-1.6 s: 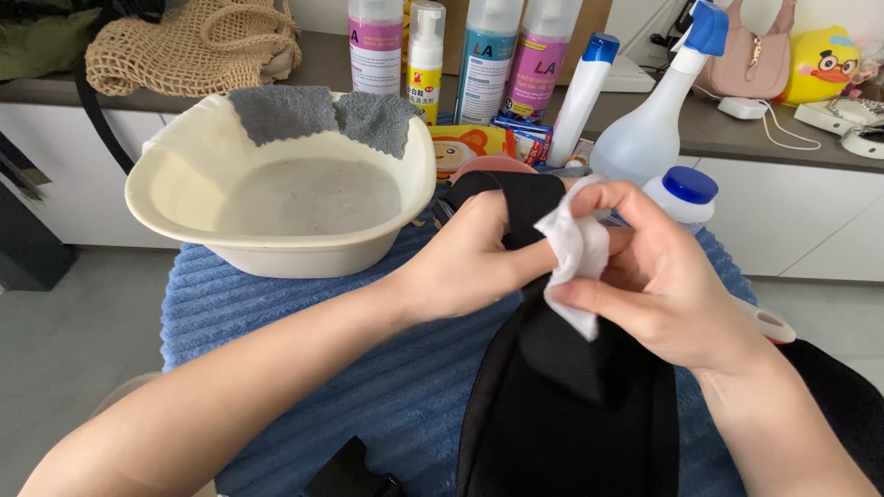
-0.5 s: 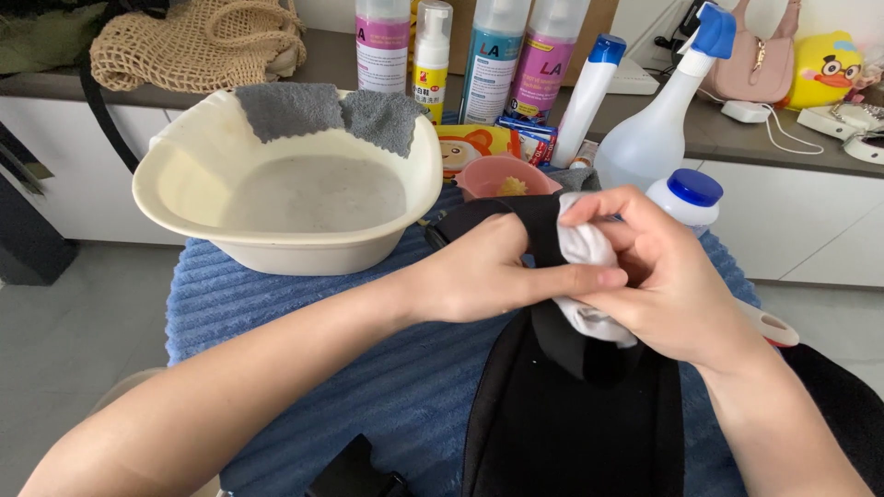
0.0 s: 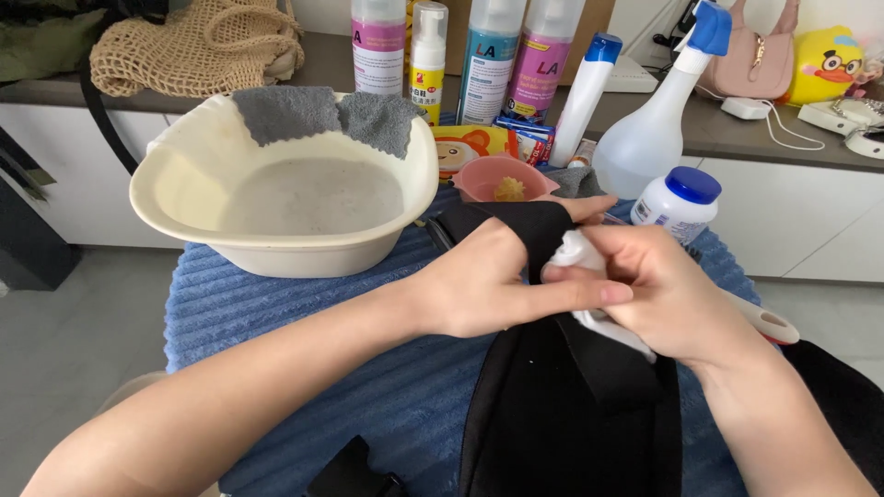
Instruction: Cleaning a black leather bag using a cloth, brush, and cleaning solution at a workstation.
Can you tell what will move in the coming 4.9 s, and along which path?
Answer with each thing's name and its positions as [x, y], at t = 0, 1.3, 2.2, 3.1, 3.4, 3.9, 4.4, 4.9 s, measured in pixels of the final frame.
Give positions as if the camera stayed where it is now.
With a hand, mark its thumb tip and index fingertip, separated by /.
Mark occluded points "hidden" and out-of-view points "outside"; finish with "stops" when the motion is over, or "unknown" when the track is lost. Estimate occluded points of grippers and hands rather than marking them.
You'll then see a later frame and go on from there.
white wipe: [587, 279] [617, 264] [634, 266] [633, 243] [624, 272] [647, 253] [660, 240] [696, 259]
left hand: [605, 295]/[607, 194] [597, 329]/[575, 279] [603, 359]/[592, 331] [615, 334]/[604, 293] [610, 337]/[602, 305] [585, 356]/[590, 324] [589, 367]/[545, 356] [618, 327]/[565, 331]
right hand: [551, 283]/[548, 287] [599, 221]/[588, 257] [632, 197]/[653, 181] [636, 197]/[667, 178] [612, 220]/[647, 204] [665, 178]/[699, 169] [692, 156]/[716, 163] [735, 167]/[707, 167]

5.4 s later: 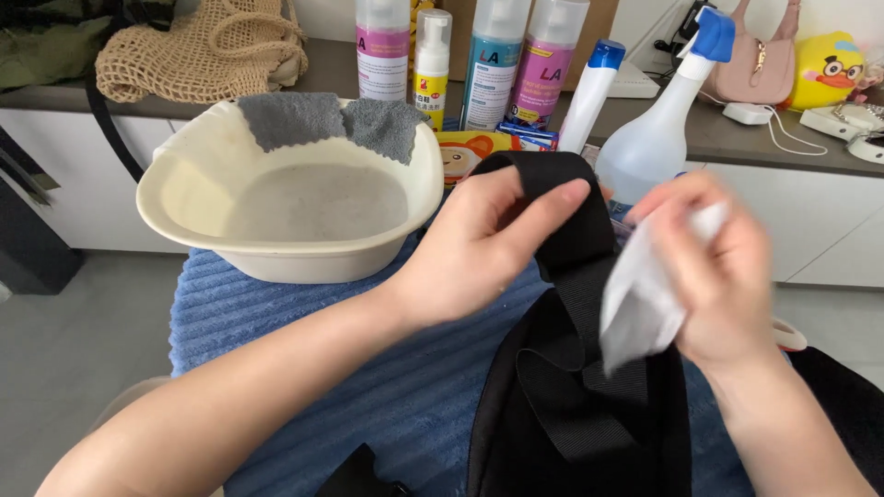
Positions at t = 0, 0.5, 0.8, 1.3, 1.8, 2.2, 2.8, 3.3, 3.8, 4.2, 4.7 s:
white wipe: [645, 290] [560, 211] [584, 227] [610, 196] [604, 216] [626, 215] [625, 221] [601, 232] [615, 230] [625, 228] [636, 226]
left hand: [578, 187]/[605, 204] [557, 218]/[510, 245] [563, 236]/[514, 257] [566, 200]/[498, 228] [572, 197]/[589, 189] [575, 211]/[522, 249] [572, 210]/[521, 252] [570, 211]/[525, 249] [593, 220]/[568, 247] [587, 224]/[588, 220] [590, 264]/[587, 202]
right hand: [661, 205]/[643, 222] [597, 244]/[556, 213] [567, 254]/[575, 228] [598, 239]/[606, 191] [588, 244]/[590, 227] [593, 229]/[606, 218] [597, 229]/[609, 226] [583, 244]/[586, 237] [618, 220]/[595, 206] [590, 242]/[579, 186] [628, 202]/[619, 187]

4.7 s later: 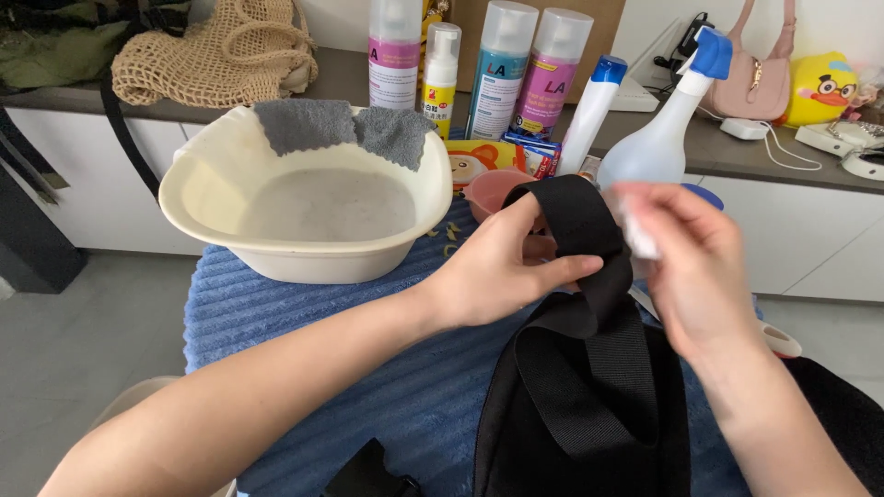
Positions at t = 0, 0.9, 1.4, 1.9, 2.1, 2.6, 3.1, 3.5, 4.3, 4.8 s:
white wipe: [637, 231] [583, 276] [609, 260] [629, 287] [632, 311] [576, 299] [631, 275] [647, 274] [627, 259] [692, 204]
left hand: [593, 265]/[590, 206] [574, 313]/[571, 252] [592, 323]/[583, 266] [581, 208]/[574, 211] [569, 193]/[593, 147] [592, 210]/[565, 153] [566, 184]/[602, 169] [581, 221]/[595, 163] [590, 196]/[565, 226] [562, 188]/[527, 208]
right hand: [629, 207]/[620, 193] [565, 276]/[554, 258] [585, 242]/[593, 272] [595, 277]/[594, 284] [590, 301]/[593, 322] [541, 329]/[539, 234] [594, 248]/[599, 264] [614, 235]/[609, 246] [596, 228]/[622, 243] [648, 195]/[659, 178]

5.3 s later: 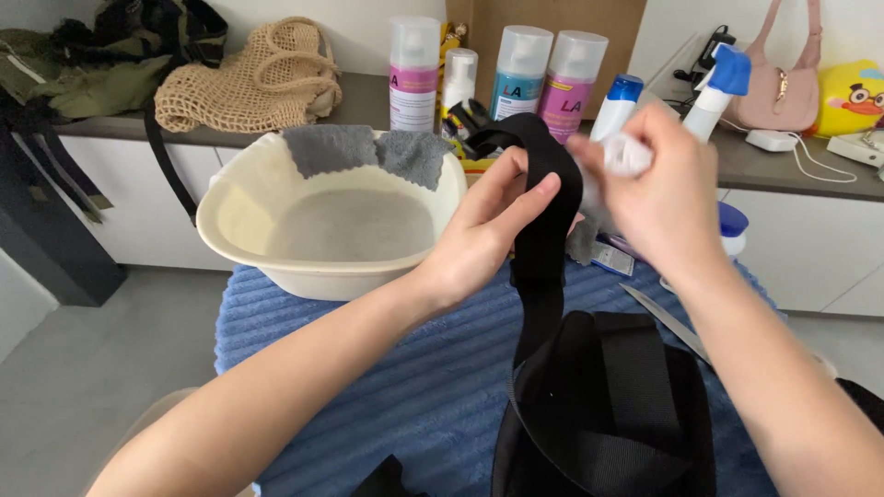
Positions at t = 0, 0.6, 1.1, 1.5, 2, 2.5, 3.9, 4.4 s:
white wipe: [612, 168] [555, 267] [553, 261] [550, 293] [559, 266] [603, 218] [622, 221] [605, 236]
left hand: [553, 180]/[523, 196] [543, 168]/[538, 191] [565, 196]/[564, 206] [578, 213]/[597, 215] [616, 291]/[616, 211] [599, 293]/[582, 235] [613, 279]/[565, 280] [553, 168]/[535, 195]
right hand: [569, 141]/[626, 166] [567, 258]/[557, 247] [542, 225]/[541, 229] [525, 271]/[513, 230] [539, 236]/[552, 252] [602, 176]/[610, 192] [614, 173]/[620, 187] [613, 191]/[611, 187]

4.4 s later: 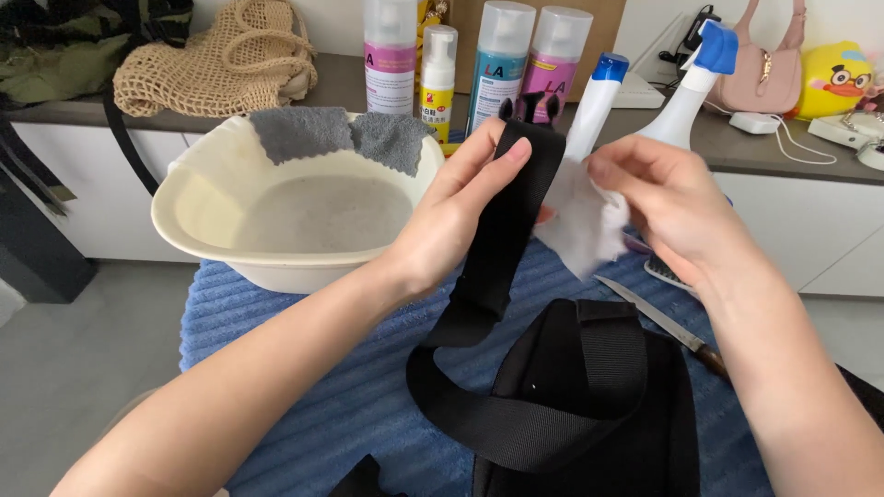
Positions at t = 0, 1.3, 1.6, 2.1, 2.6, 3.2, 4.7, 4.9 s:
white wipe: [584, 221] [603, 189] [567, 227] [524, 347] [597, 230] [618, 183] [608, 207] [598, 228]
left hand: [525, 147]/[508, 177] [523, 219]/[574, 176] [499, 189]/[539, 85] [543, 270]/[578, 266] [592, 223]/[596, 167] [572, 257]/[568, 211] [585, 255]/[543, 185] [566, 237]/[546, 173]
right hand: [593, 173]/[590, 169] [627, 138]/[581, 158] [575, 222]/[562, 210] [535, 242]/[531, 207] [557, 248]/[541, 210] [566, 192]/[573, 157] [595, 219]/[565, 143] [573, 244]/[541, 151]

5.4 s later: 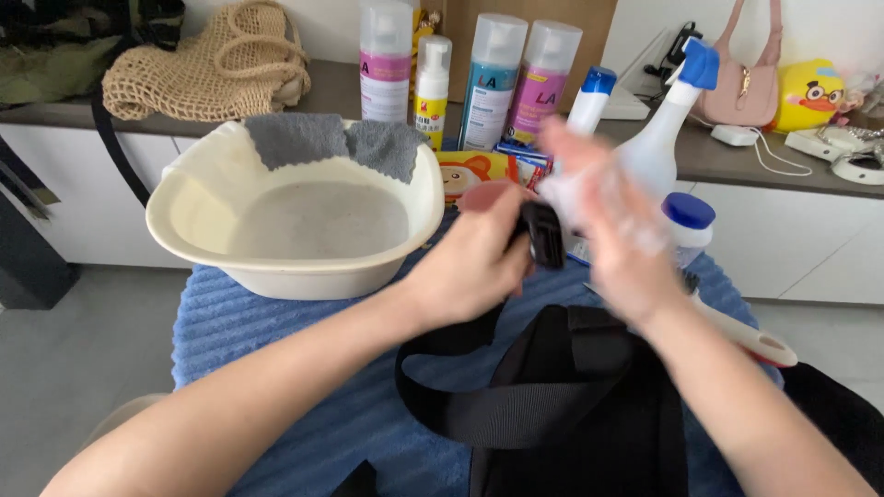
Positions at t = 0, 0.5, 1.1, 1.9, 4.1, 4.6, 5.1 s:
white wipe: [580, 204] [549, 245] [545, 224] [578, 259] hidden hidden hidden
small gray cloth: hidden [569, 203] [569, 203] [569, 203] [569, 203] [569, 203] [588, 173]
left hand: [522, 239]/[535, 231] [530, 241]/[549, 211] [542, 284]/[536, 277] [580, 256]/[560, 270] [17, 398]/[35, 392] [579, 337]/[523, 341] [534, 319]/[494, 335]
right hand: [587, 177]/[551, 132] [512, 254]/[479, 201] [574, 186]/[551, 128] [653, 144]/[604, 161] [684, 147]/[695, 130] [605, 205]/[580, 182] [622, 175]/[612, 159]

